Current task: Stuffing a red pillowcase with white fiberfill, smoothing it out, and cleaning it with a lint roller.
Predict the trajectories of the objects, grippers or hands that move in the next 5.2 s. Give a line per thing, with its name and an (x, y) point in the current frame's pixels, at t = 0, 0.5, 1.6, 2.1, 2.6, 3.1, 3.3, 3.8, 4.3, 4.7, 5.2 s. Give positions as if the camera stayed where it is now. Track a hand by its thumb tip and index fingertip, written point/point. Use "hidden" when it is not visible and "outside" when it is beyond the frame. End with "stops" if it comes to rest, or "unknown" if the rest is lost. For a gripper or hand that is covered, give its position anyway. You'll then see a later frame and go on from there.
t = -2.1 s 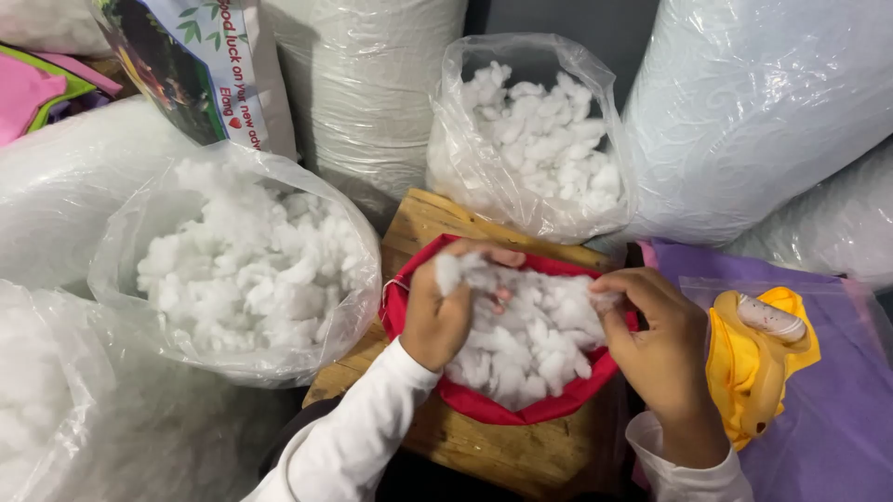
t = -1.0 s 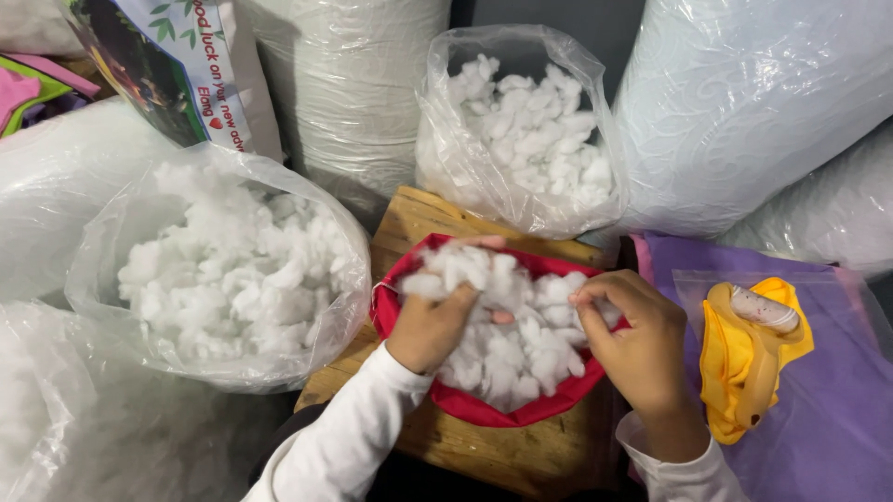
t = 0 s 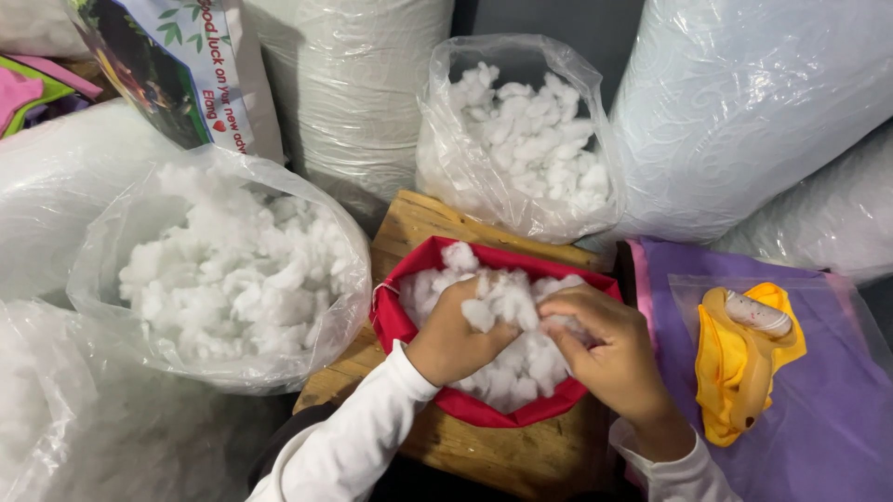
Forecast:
red pillowcase: (495, 332) (495, 332) (495, 332) (495, 332) (495, 332) (495, 332) (500, 332) (518, 307) (523, 321) (522, 324) (512, 335)
left hand: (522, 320)/(517, 320) (456, 329)/(475, 328) (390, 245)/(395, 200) (505, 319)/(509, 305) (462, 303)/(485, 286) (414, 252)/(397, 239) (345, 299)/(384, 275) (371, 252)/(381, 246) (387, 263)/(391, 242) (373, 264)/(380, 261) (480, 334)/(484, 337)
right hand: (540, 326)/(541, 314) (591, 362)/(581, 359) (583, 286)/(599, 277) (591, 287)/(581, 275) (575, 324)/(552, 310) (660, 302)/(657, 305) (637, 369)/(619, 340) (703, 339)/(687, 310) (699, 328)/(694, 329) (699, 348)/(693, 334) (521, 387)/(502, 339)

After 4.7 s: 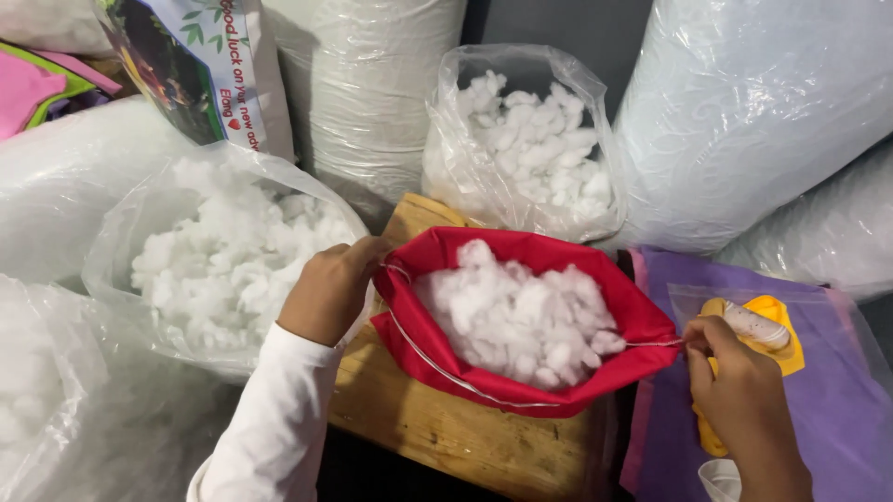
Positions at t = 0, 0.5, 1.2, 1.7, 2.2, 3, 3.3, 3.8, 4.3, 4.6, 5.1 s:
red pillowcase: (522, 323) (512, 336) (513, 333) (524, 315) (525, 334) (531, 339) (531, 358) (529, 320) (521, 332) (519, 340) (515, 326)
left hand: (378, 261)/(386, 258) (481, 334)/(484, 337) (383, 277)/(393, 297) (418, 260)/(426, 278) (418, 258)/(427, 256) (436, 268)/(445, 253) (443, 272)/(447, 255) (365, 227)/(375, 212) (450, 281)/(429, 263) (393, 305)/(434, 257) (391, 285)/(419, 225)
right hand: (695, 353)/(689, 340) (519, 387)/(502, 339) (643, 333)/(615, 343) (651, 339)/(606, 301) (646, 337)/(624, 303) (630, 331)/(629, 297) (632, 342)/(629, 306) (708, 312)/(702, 302) (623, 329)/(629, 310) (659, 321)/(655, 321) (581, 411)/(562, 416)

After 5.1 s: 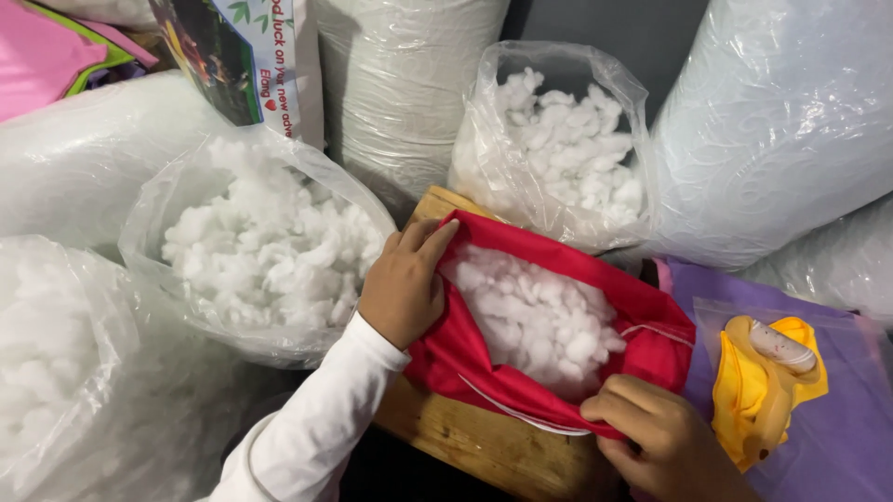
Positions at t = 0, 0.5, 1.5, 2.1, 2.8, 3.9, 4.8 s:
red pillowcase: (544, 329) (532, 348) stops
handful of white fiberfill: hidden hidden hidden (285, 255) (235, 239) (533, 316) (423, 242)
left hand: (421, 279)/(454, 221) (431, 291)/(455, 247) (283, 231)/(260, 204) (280, 305)/(279, 252) (143, 214)/(156, 163) (507, 299)/(522, 257) (436, 231)/(427, 210)
right hand: (608, 420)/(588, 424) (597, 416)/(570, 405) (407, 471)/(393, 446) (301, 328)/(284, 280) (260, 254)/(249, 246) (568, 351)/(584, 290) (627, 323)/(637, 305)

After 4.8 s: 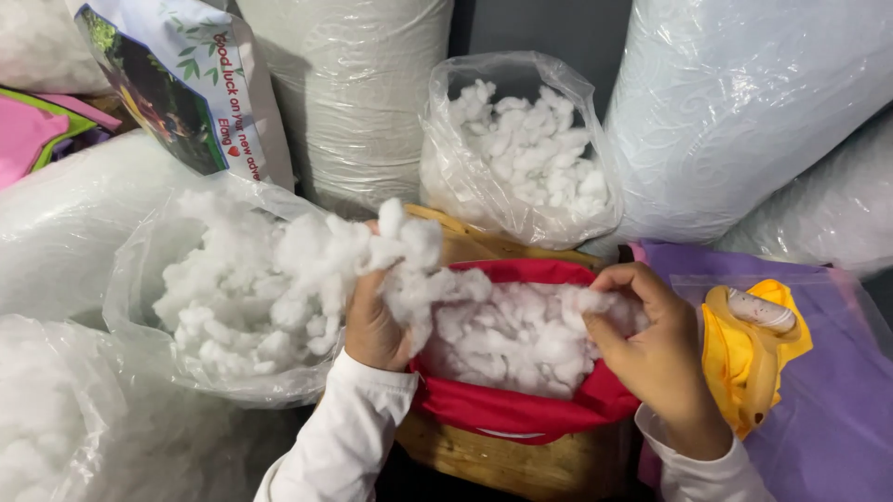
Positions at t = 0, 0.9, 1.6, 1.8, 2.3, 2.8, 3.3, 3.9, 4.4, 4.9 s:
handful of white fiberfill: (384, 262) (446, 289) (520, 328) (516, 324) (525, 328) (505, 308) (488, 295) (432, 277) (468, 284) hidden
left hand: (393, 250)/(384, 231) (505, 311)/(509, 282) (495, 347)/(504, 333) (481, 343)/(491, 325) (488, 345)/(502, 312) (481, 310)/(476, 327) (463, 309)/(471, 268) (416, 264)/(442, 244) (453, 302)/(453, 277) (439, 308)/(449, 312)
right hand: (592, 311)/(598, 292) (582, 319)/(591, 311) (570, 336)/(559, 337) (607, 305)/(606, 299) (649, 342)/(674, 280) (589, 331)/(559, 307) (509, 377)/(492, 384) (549, 329)/(540, 310) (455, 413)/(444, 397) (509, 366)/(511, 326)

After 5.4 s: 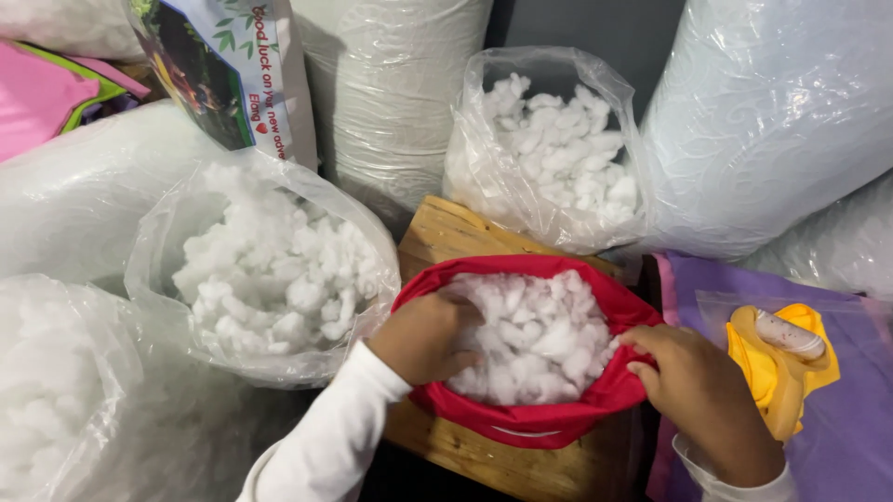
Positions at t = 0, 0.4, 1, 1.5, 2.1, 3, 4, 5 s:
handful of white fiberfill: hidden hidden (251, 228) (236, 228) (196, 257) (500, 274) (406, 280) (555, 306)
left hand: (478, 360)/(481, 324) (503, 383)/(508, 338) (228, 233)/(214, 222) (209, 249)/(200, 235) (65, 260)/(99, 215) (505, 283)/(501, 264) (418, 313)/(452, 260) (532, 335)/(546, 319)
right hand: (637, 365)/(622, 341) (562, 381)/(546, 360) (471, 387)/(464, 372) (254, 252)/(251, 190) (249, 265)/(216, 246) (634, 323)/(627, 321) (517, 314)/(508, 302) (599, 336)/(601, 342)

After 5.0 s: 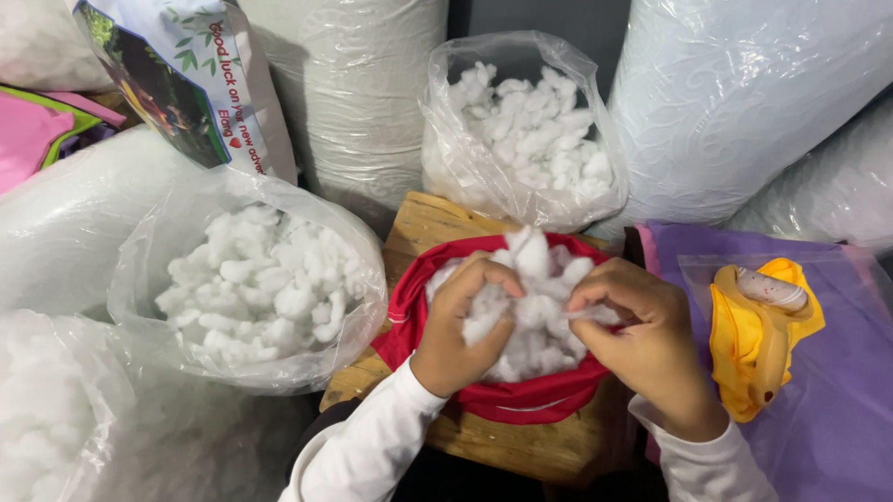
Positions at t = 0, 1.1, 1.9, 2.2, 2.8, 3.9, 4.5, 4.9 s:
red pillowcase: (505, 332) (505, 332) (505, 332) (505, 332) (505, 332) (523, 329) (527, 319) (530, 317)
left hand: (505, 316)/(516, 299) (552, 315)/(553, 283) (483, 338)/(520, 301) (505, 334)/(527, 284) (520, 295)/(510, 286) (433, 313)/(411, 282) (359, 248)/(320, 246) (374, 283)/(401, 250)
right hand: (573, 311)/(573, 315) (563, 352)/(542, 311) (595, 304)/(594, 315) (542, 320)/(532, 280) (577, 311)/(563, 294) (652, 300)/(645, 287) (759, 309)/(724, 299) (736, 320)/(701, 310)

